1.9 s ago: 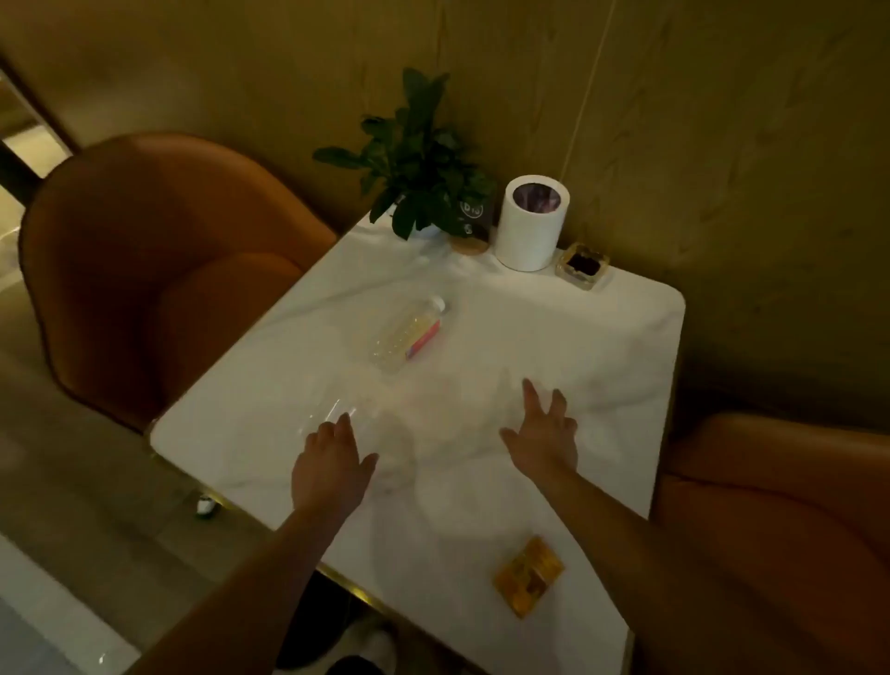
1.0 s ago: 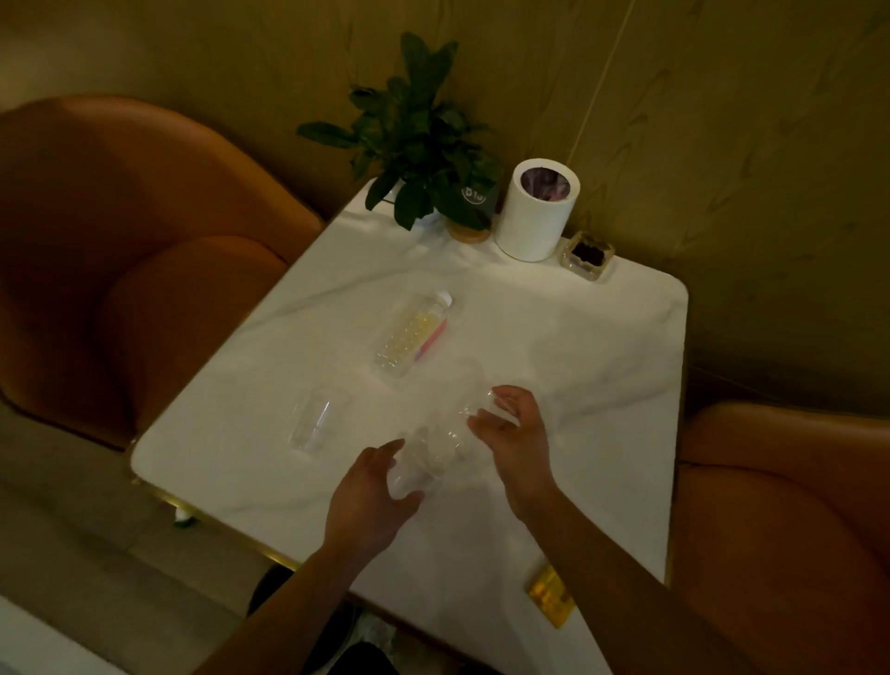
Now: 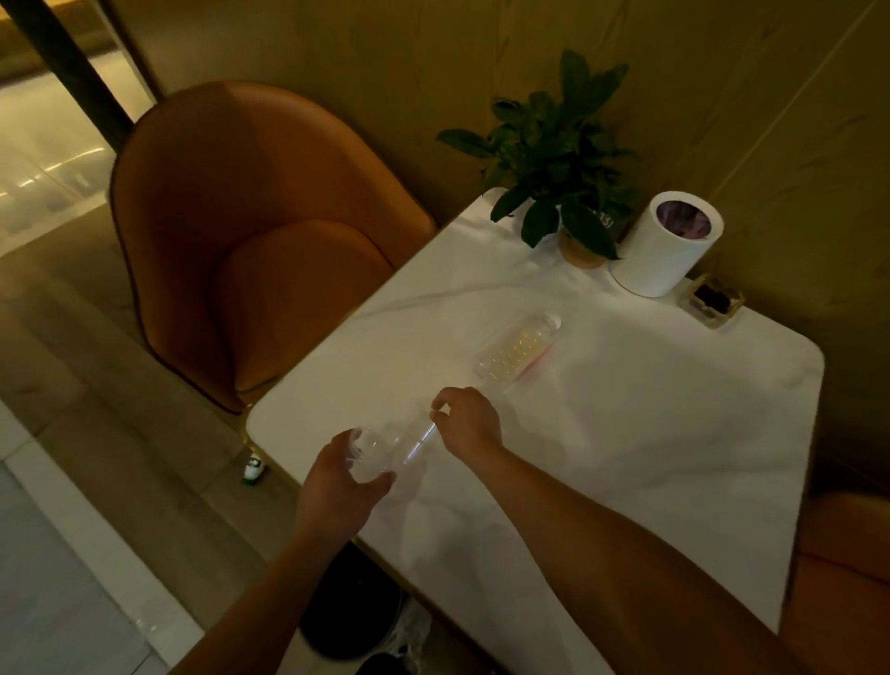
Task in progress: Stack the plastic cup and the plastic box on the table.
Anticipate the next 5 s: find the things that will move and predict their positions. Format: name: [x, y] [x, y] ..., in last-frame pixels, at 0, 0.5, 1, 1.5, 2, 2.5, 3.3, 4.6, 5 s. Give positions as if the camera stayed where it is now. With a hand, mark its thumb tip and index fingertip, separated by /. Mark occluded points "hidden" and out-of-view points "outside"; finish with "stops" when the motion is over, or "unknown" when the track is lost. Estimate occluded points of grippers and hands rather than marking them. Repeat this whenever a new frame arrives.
clear plastic cup: [373, 455] [388, 458] [446, 452] [509, 469] [510, 480] [492, 496] [507, 489] [397, 399] [385, 388]
clear plastic cup: [421, 437] [450, 400] [456, 436] [506, 453] hidden hidden hidden hidden hidden
small yellow box: [657, 660] [657, 660] [657, 660] [657, 660] [657, 660] [648, 640] [596, 477] [404, 375] [390, 352]
left hand: [396, 472]/[362, 431] [403, 482]/[375, 438] [466, 481]/[443, 429] [524, 495]/[513, 439] [524, 515]/[507, 449] [507, 533]/[489, 465] [521, 531]/[509, 454] [416, 408]/[395, 377] [404, 384]/[386, 363]
right hand: [431, 410]/[438, 403] [467, 407]/[471, 410] [480, 454]/[486, 427] [515, 482]/[536, 446] [663, 613]/[682, 603] [618, 627]/[672, 630] [570, 483]/[611, 437] [501, 338]/[544, 349] [492, 347]/[533, 360]

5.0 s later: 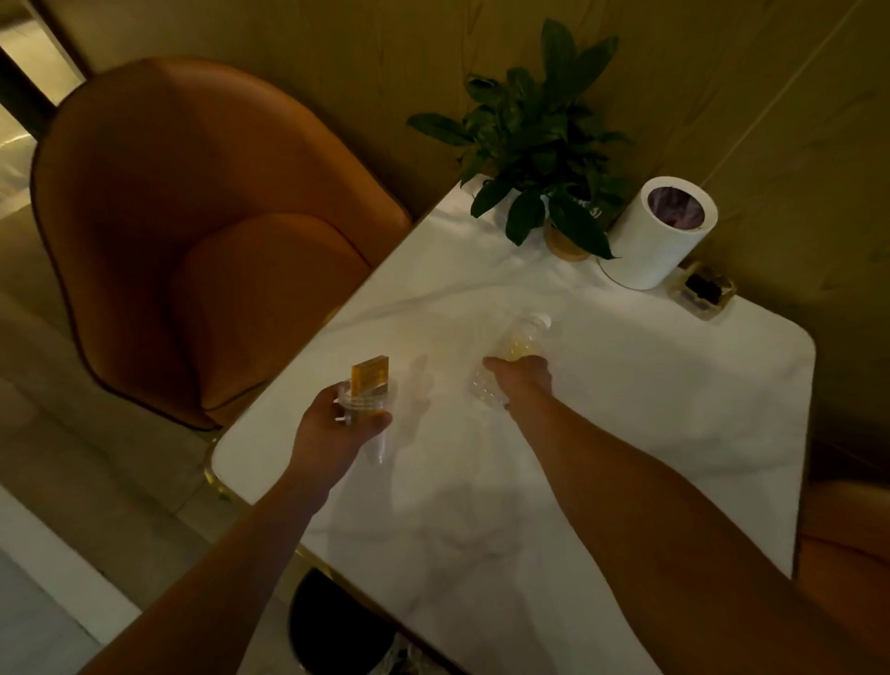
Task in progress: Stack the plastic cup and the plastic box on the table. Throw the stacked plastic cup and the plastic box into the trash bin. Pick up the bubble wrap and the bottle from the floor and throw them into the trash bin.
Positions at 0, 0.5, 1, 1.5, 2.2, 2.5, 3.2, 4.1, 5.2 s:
clear plastic cup: [366, 420] [376, 432] [357, 485] outside outside outside [308, 632] hidden hidden
small yellow box: [369, 383] [376, 393] [360, 433] [265, 594] outside [289, 639] [337, 599] [348, 598] [348, 598]
clear bottle with pink label: [510, 358] [502, 381] [484, 427] [412, 549] [323, 672] [349, 640] [357, 610] stops
left hand: [387, 416]/[365, 391] [394, 431]/[368, 412] [377, 488]/[350, 460] outside/[281, 659] outside [271, 674]/outside [311, 633]/[295, 631] [315, 646]/[306, 627] outside
right hand: [481, 359]/[524, 368] [477, 406]/[498, 403] [465, 481]/[504, 446] [412, 640]/[443, 557] outside/[332, 663] outside/[341, 627] [346, 639]/[357, 603] [348, 636]/[353, 611] outside

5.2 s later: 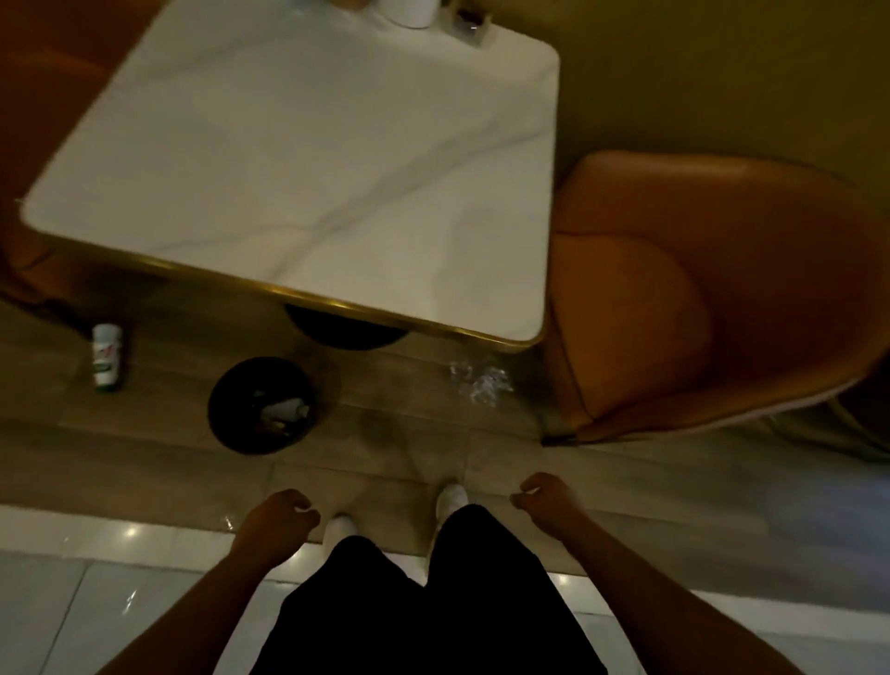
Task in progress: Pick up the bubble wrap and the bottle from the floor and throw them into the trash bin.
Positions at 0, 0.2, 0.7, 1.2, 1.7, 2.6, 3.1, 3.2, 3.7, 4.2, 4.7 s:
crumpled bubble wrap: [481, 383] [481, 383] [481, 383] [481, 383] [479, 381] [514, 401] [495, 456] [487, 475] [267, 598] [45, 592] outside
left hand: [318, 520]/[313, 510] [348, 523]/[343, 516] [472, 438]/[461, 433] [490, 408]/[477, 398] [463, 395]/[454, 381] [520, 398]/[523, 397] [544, 465]/[496, 437] [523, 490]/[476, 463] [282, 622]/[263, 610] [40, 593]/[11, 591] outside
right hand: [515, 503]/[523, 497] [566, 544]/[572, 546] [585, 435]/[588, 437] [520, 387]/[521, 377] [476, 383]/[484, 362] [527, 413]/[521, 393] [502, 457]/[488, 451] [486, 477]/[468, 469] [285, 592]/[252, 557] [91, 509]/[93, 509] [40, 367]/[49, 369]

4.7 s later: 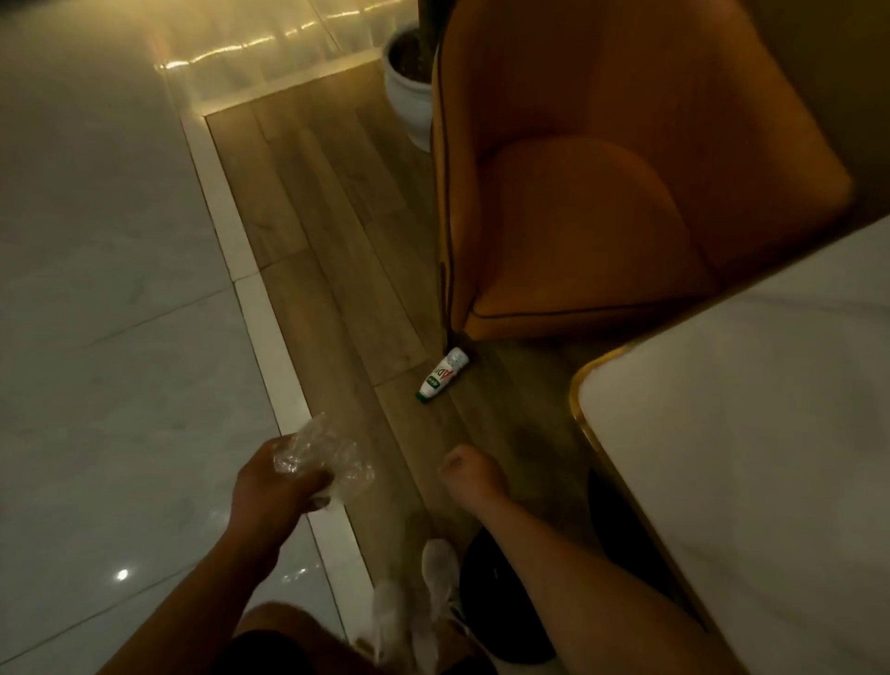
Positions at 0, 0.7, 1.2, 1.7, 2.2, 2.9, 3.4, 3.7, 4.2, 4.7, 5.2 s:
crumpled bubble wrap: [327, 461] [376, 371] [385, 369] [395, 372] [384, 374] [398, 411] [463, 559] [459, 632] [478, 641] [499, 584] [504, 568]
white drink bottle with green cap: [444, 374] [444, 374] [444, 375] [444, 380] [427, 384] [452, 445] outside outside outside [542, 614] [546, 622]
left hand: [333, 472]/[319, 445] [378, 362]/[370, 345] [385, 368]/[376, 353] [395, 371]/[387, 356] [379, 368]/[371, 344] [381, 407]/[394, 368] [464, 631]/[465, 547] outside/[474, 636] outside/[481, 623] [508, 620]/[494, 554] [525, 648]/[505, 547]
right hand: [444, 467]/[445, 464] [426, 374]/[441, 373] [426, 378]/[453, 377] [429, 386]/[453, 381] [417, 395]/[443, 388] [435, 474]/[486, 473] outside outside outside [543, 640]/[563, 605] [552, 640]/[565, 601]

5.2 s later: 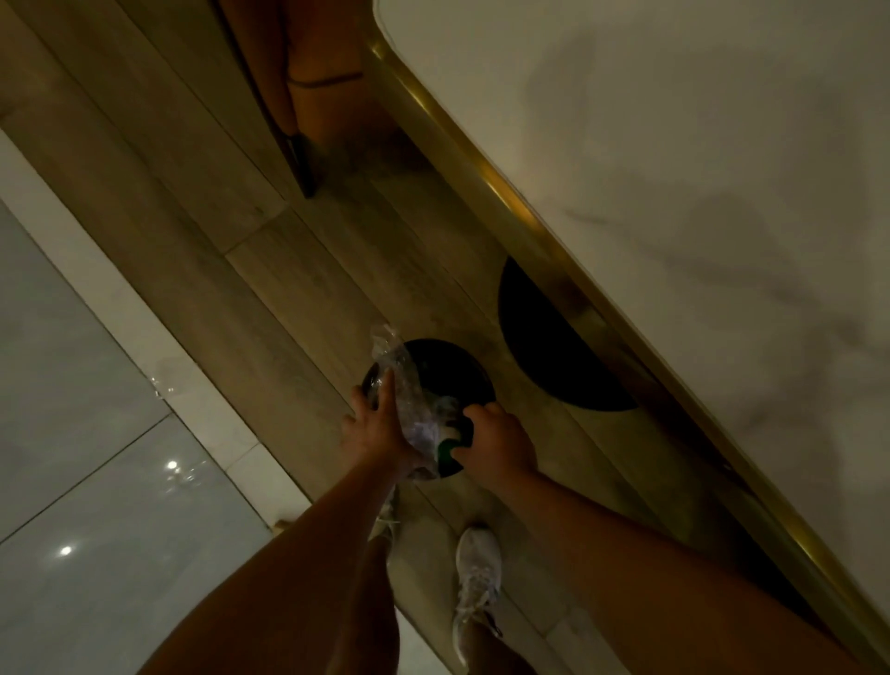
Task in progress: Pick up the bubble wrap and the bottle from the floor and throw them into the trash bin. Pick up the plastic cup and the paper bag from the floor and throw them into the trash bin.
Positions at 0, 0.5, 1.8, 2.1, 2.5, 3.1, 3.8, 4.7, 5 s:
crumpled bubble wrap: [409, 404] [428, 403] stops
clear plastic cup: [364, 517] [364, 517] [364, 517] [364, 517] [364, 517] [364, 517] [390, 525] [177, 436] [165, 436]
left hand: [426, 464]/[387, 368] [429, 457]/[393, 383] [354, 519]/[316, 482] [344, 627]/[305, 587] outside outside [259, 643]/[245, 610] [135, 552]/[104, 525] [129, 551]/[99, 526]
right hand: [456, 447]/[468, 407] [453, 457]/[462, 413] [412, 460]/[419, 421] [432, 526]/[442, 479] [414, 623]/[420, 570] outside/[339, 663] [356, 618]/[306, 602] [188, 507]/[146, 470] [179, 489]/[164, 458]

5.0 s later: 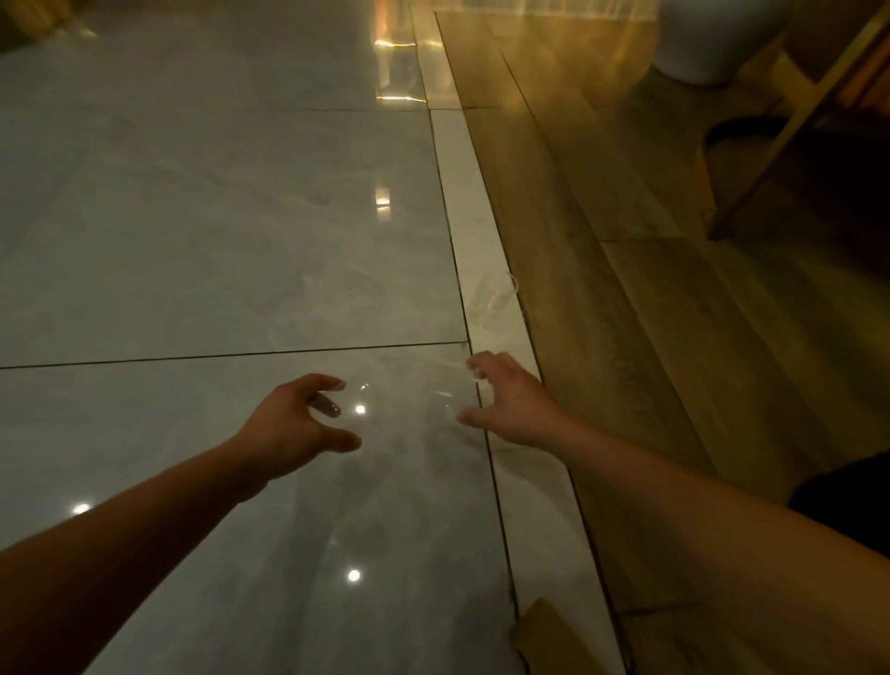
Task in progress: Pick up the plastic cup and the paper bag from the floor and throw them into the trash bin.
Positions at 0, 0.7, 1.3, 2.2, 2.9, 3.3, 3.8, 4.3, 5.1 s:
clear plastic cup: [355, 406] [395, 404] [342, 354] [403, 394] [402, 391] [419, 393] [415, 428] [371, 458] [396, 479]
clear plastic cup: [455, 397] [407, 394] hidden hidden hidden hidden hidden hidden hidden
clear plastic cup: [494, 295] [494, 295] [491, 284] [463, 349] [463, 366] [471, 384] [447, 424] [394, 456] [419, 479]
small brown paper bag: [553, 642] [553, 642] [553, 642] [553, 642] [553, 642] [553, 642] [553, 642] outside [556, 605]
left hand: [361, 447]/[348, 387] [397, 437]/[389, 363] [375, 376]/[333, 334] [416, 445]/[400, 365] [427, 448]/[415, 358] [445, 455]/[433, 357] [430, 510]/[421, 412] [378, 540]/[377, 439] [401, 561]/[400, 461]
right hand: [458, 418]/[466, 366] [417, 386]/[418, 328] [471, 294]/[479, 263] [497, 331]/[491, 326] [490, 379]/[485, 368] [497, 388]/[494, 367] [506, 420]/[482, 405] outside/[564, 618] [546, 599]/[551, 584]

